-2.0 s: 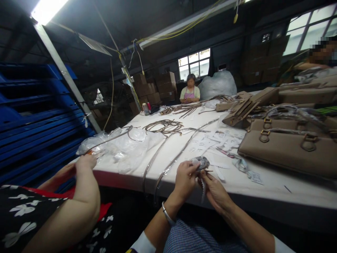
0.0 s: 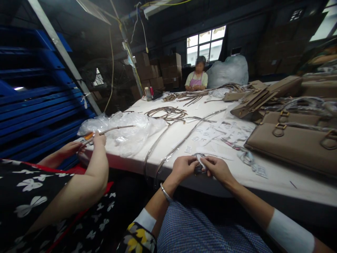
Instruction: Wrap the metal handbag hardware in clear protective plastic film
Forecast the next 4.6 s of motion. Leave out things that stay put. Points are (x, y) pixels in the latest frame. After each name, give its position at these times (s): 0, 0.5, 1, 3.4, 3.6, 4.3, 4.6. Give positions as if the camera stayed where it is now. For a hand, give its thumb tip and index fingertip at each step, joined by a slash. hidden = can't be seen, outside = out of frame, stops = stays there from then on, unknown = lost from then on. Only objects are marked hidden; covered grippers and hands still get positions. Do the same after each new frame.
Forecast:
brown strap in clear plastic sleeve: (186, 138) (186, 138) (186, 138) (186, 139) (184, 137) (172, 144) (173, 142)
left hand: (198, 162)/(200, 160) (194, 161)/(197, 159) (195, 160)/(199, 160) (175, 156)/(172, 157) (177, 151)/(177, 150) (175, 150)/(175, 148) (177, 150)/(176, 147)
right hand: (200, 159)/(199, 163) (200, 161)/(201, 167) (200, 162)/(201, 168) (220, 161)/(215, 157) (195, 167)/(191, 162) (180, 192)/(175, 185) (191, 189)/(185, 191)

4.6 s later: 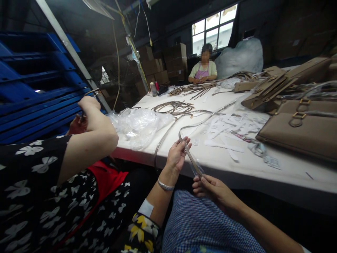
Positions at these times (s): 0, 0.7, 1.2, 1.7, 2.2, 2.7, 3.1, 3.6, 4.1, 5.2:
brown strap in clear plastic sleeve: (181, 135) (189, 133) (191, 157) (195, 195) (198, 200) (200, 197) (200, 181) (193, 193) (191, 201) (187, 192)
left hand: (186, 142)/(185, 139) (182, 134)/(188, 132) unknown
right hand: (200, 177)/(194, 180) (210, 197)/(208, 206) unknown

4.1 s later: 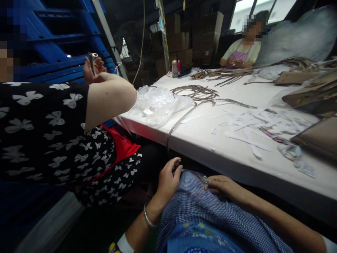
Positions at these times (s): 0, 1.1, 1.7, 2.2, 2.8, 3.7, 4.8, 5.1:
brown strap in clear plastic sleeve: (203, 180) (203, 171) (201, 184) (212, 158) (205, 182) (202, 172) (215, 182) (226, 165)
left hand: (182, 166)/(183, 161) (194, 177)/(199, 190) (202, 188)/(203, 177) (205, 190)/(211, 199) (197, 183)/(198, 172) (195, 175)/(200, 189) (197, 172)/(205, 165) (206, 166)/(209, 157)
right hand: (205, 179)/(207, 189) (207, 180)/(198, 169) (204, 182)/(203, 195) (211, 161)/(202, 153) (208, 180)/(204, 191) (203, 185)/(200, 184) (224, 192)/(212, 198) (245, 164)/(221, 159)

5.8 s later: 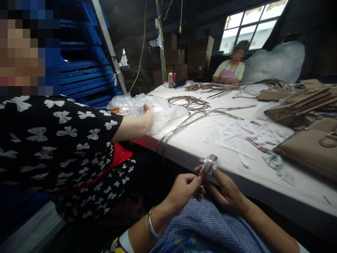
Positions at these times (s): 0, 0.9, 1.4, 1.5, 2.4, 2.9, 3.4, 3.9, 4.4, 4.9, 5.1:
brown strap in clear plastic sleeve: (210, 167) (212, 168) (208, 168) (207, 168) (202, 146) (195, 145) (195, 145) (194, 136) (203, 139) (206, 140) (207, 143)
white paper tie strip: (234, 149) (234, 149) (234, 149) (234, 149) (234, 149) (234, 149) (230, 138) (220, 142) (222, 144) (209, 153) (210, 158)
left hand: (204, 176)/(205, 190) (209, 176)/(211, 165) (209, 177)/(210, 170) (209, 177)/(211, 174) (205, 152)/(206, 151) (191, 148)/(195, 147) (192, 150)/(196, 147) (194, 138)/(196, 136) (202, 139)/(204, 135) (203, 144)/(207, 139) (203, 146)/(206, 141)
right hand: (207, 184)/(199, 168) (211, 174)/(205, 159) (206, 175)/(202, 162) (205, 174)/(201, 162) (202, 151)/(201, 147) (228, 147)/(229, 146) (231, 140)/(230, 140) (219, 143)/(217, 145) (205, 141)/(203, 145) (206, 142)/(202, 139) (207, 143)/(202, 142)

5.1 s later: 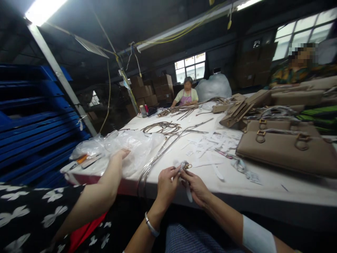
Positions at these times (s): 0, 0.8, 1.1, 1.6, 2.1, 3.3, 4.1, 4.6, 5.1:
brown strap in clear plastic sleeve: (182, 169) (183, 172) (182, 173) (182, 172) (183, 173) (184, 173) (179, 176) (274, 103) hidden
white paper tie strip: (187, 186) (191, 188) (189, 183) (185, 174) (184, 172) (183, 171) (182, 173) hidden hidden
second brown strap in clear plastic sleeve: (150, 163) (150, 163) (150, 163) (150, 163) (150, 163) (150, 163) (150, 163) (150, 163) (156, 158)
left hand: (179, 173)/(181, 166) (182, 177)/(183, 172) (183, 179)/(185, 172) (183, 179)/(185, 172) (181, 174)/(183, 170) (181, 170)/(183, 169) (172, 168)/(173, 166) unknown
right hand: (181, 171)/(178, 169) (182, 177)/(183, 176) (191, 184)/(194, 183) (191, 178)/(185, 178) (189, 168)/(188, 170) (184, 171)/(182, 164) (187, 187)/(182, 173) (263, 112)/(263, 106) (221, 175)/(215, 172)

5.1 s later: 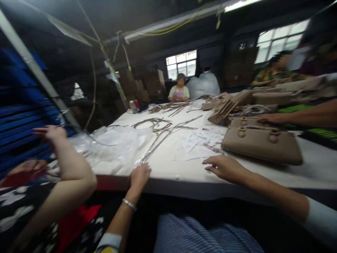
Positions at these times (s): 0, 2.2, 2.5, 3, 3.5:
second brown strap in clear plastic sleeve: (146, 155) (139, 168) (137, 173) stops
small thread snips with ribbon and tag: (216, 150) hidden (143, 220) (135, 227) (130, 227)
left hand: (149, 169)/(149, 165) (123, 214)/(133, 213) (128, 224)/(133, 218) (129, 229)/(134, 231) (129, 228)/(134, 234)

